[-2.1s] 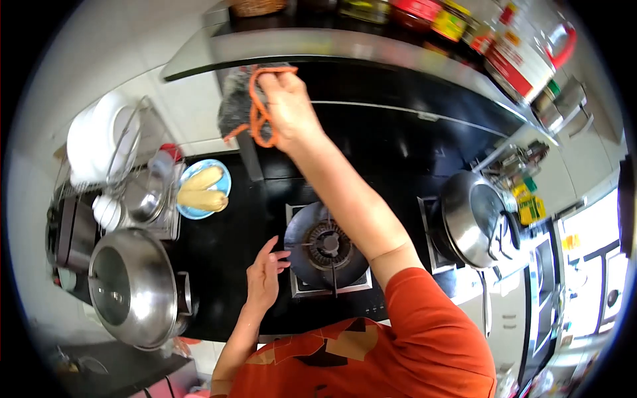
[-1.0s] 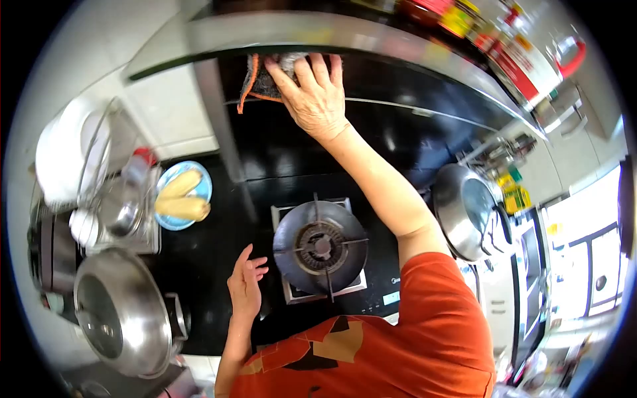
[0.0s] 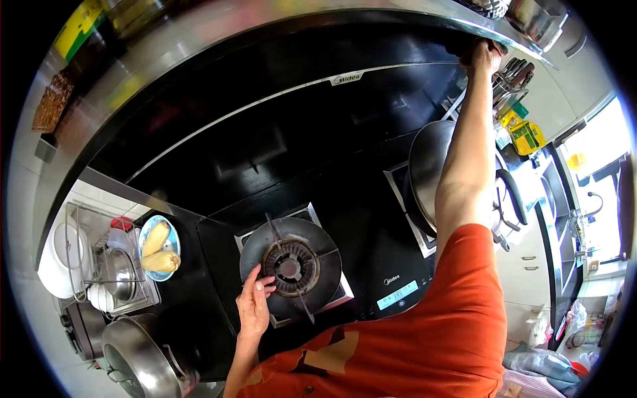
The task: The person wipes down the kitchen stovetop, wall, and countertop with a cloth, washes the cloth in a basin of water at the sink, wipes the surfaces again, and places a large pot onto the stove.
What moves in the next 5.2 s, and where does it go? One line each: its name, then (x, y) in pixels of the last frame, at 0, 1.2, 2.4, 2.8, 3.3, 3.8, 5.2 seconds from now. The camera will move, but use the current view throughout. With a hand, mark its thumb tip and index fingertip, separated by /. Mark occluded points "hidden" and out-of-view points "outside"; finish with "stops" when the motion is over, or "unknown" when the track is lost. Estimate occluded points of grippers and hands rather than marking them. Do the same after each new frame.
gray cloth with orange trim: (484, 50) (156, 130) (489, 67) (441, 84) (453, 72) (386, 91) (257, 128)
left hand: (260, 282)/(258, 266) (219, 312)/(219, 292) (256, 291)/(254, 274) (237, 287)/(236, 271) (250, 281)/(247, 265) (250, 281)/(246, 265) (236, 303)/(231, 285)
right hand: (483, 35)/(481, 44) (140, 122)/(147, 111) (481, 57)/(484, 51) (418, 73)/(411, 70) (435, 57)/(432, 57) (345, 86)/(350, 83) (241, 140)/(240, 117)

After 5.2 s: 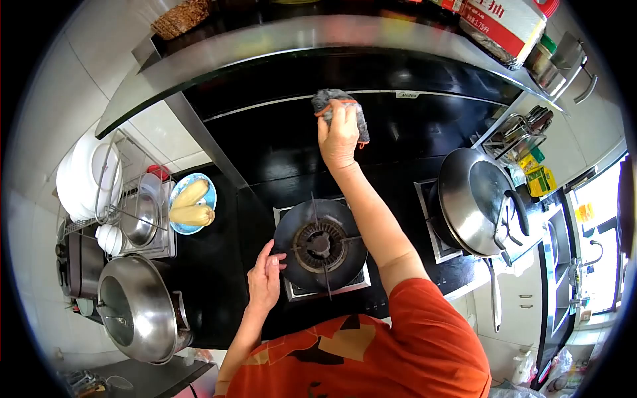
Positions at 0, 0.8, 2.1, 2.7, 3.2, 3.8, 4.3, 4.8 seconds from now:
gray cloth with orange trim: (339, 111) (304, 107) (368, 139) (255, 188) (309, 184) (400, 173) (345, 155) (370, 170)
left hand: (274, 257)/(272, 240) (257, 254)/(255, 239) (247, 248)/(234, 235) stops
right hand: (322, 118)/(331, 99) (298, 118)/(306, 97) (367, 141)/(365, 133) (240, 195)/(236, 192) (307, 168)/(313, 175) (402, 169)/(410, 168) (343, 165)/(338, 152) (371, 174)/(369, 163)

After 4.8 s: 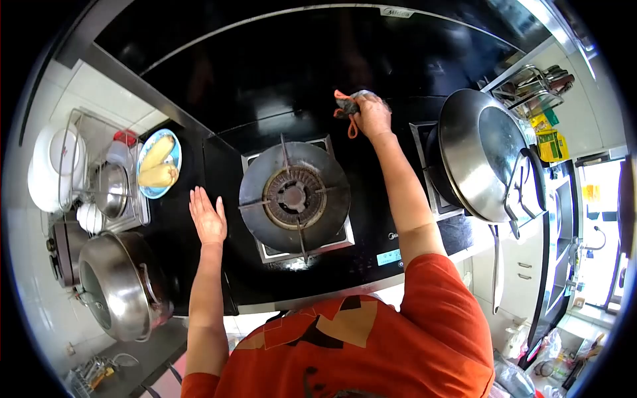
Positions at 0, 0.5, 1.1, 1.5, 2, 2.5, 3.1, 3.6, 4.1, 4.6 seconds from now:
gray cloth with orange trim: (355, 106) (378, 247) (238, 280) (430, 258) (378, 250) (512, 223) (467, 261) (460, 268) (339, 303) (469, 339)
left hand: (218, 199)/(201, 188) (214, 200)/(196, 190) (222, 315)/(209, 298) (264, 322)/(256, 303) (365, 322)/(364, 305) (404, 318)/(395, 306) (368, 291)/(377, 290) (328, 300)/(343, 299) (307, 310)/(322, 311) (432, 302)/(432, 309)
right hand: (356, 112)/(353, 98) (377, 260)/(376, 249) (244, 301)/(232, 292) (415, 275)/(415, 260) (363, 273)/(362, 260) (501, 232)/(504, 223) (453, 264)/(458, 256) (457, 265)/(458, 257) (335, 317)/(331, 307) (482, 340)/(481, 334)

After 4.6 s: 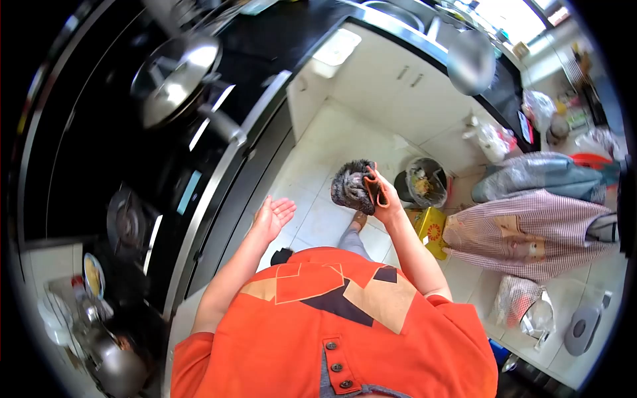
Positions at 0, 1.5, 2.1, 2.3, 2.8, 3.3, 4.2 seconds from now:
gray cloth with orange trim: (356, 186) (427, 21) (402, 8) (392, 16) (385, 21) (390, 19) (384, 14)
left hand: (268, 195)/(287, 199) (415, 6)/(417, 9) (392, 8)/(383, 4) (388, 20)/(382, 12) (382, 12)/(380, 18) (389, 8)/(390, 16) (377, 14)/(382, 21)
right hand: (378, 171)/(364, 168) (444, 23)/(439, 21) (418, 8)/(420, 8) (407, 19)/(409, 18) (390, 21)/(391, 23) (390, 6)/(389, 12) (392, 6)/(390, 7)

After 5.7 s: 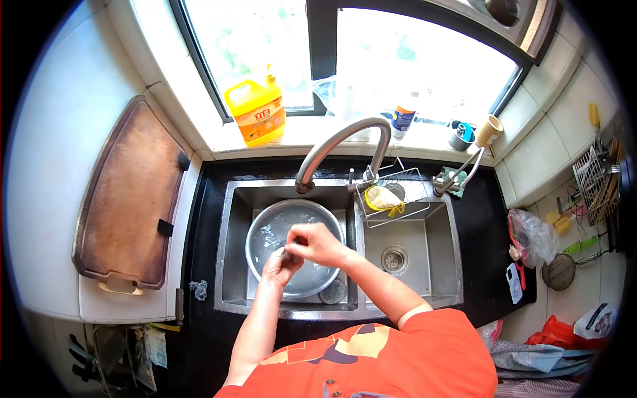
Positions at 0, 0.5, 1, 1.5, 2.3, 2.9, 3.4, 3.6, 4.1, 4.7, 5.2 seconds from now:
gray cloth with orange trim: (293, 253) (296, 238) (306, 250) (317, 266) (288, 261) (295, 269) (279, 324) outside outside hidden hidden
left hand: (287, 244)/(291, 241) (273, 242)/(295, 233) (317, 252)/(317, 249) (322, 273)/(316, 272) (302, 262)/(301, 266) (302, 274)/(284, 271) (289, 370)/(291, 367) outside outside unknown
right hand: (288, 247)/(291, 242) (312, 220)/(289, 219) (291, 231)/(283, 211) (310, 252)/(314, 251) (270, 247)/(272, 246) (281, 259)/(285, 249) (277, 320)/(274, 310) outside outside unknown

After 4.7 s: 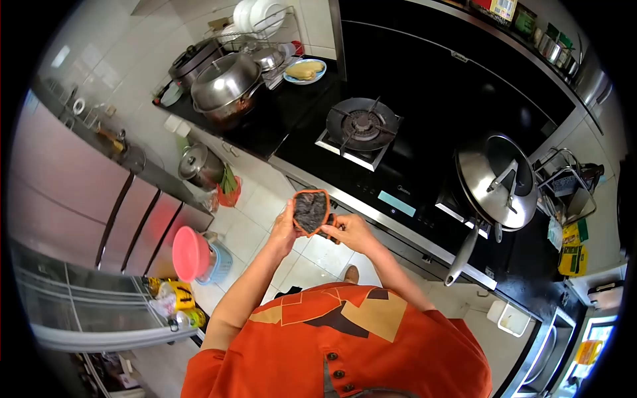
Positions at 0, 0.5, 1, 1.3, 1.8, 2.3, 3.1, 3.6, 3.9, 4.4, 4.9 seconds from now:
gray cloth with orange trim: (313, 213) (297, 164) (334, 61) (343, 35) (349, 77) (363, 90) (352, 85) (361, 91) (348, 89) stops
left hand: (289, 199)/(308, 205) (291, 138)/(297, 153) (305, 112)/(307, 108) (307, 116)/(305, 102) (308, 108)/(307, 99) stops
right hand: (324, 228)/(332, 234) (310, 166)/(315, 158) (339, 53)/(344, 50) (350, 19)/(353, 21) (345, 71)/(346, 76) (353, 85)/(357, 86) (337, 89)/(333, 79) (346, 88)/(346, 82) (337, 84)/(338, 77) (339, 86)/(340, 82) (336, 85)/(332, 82)

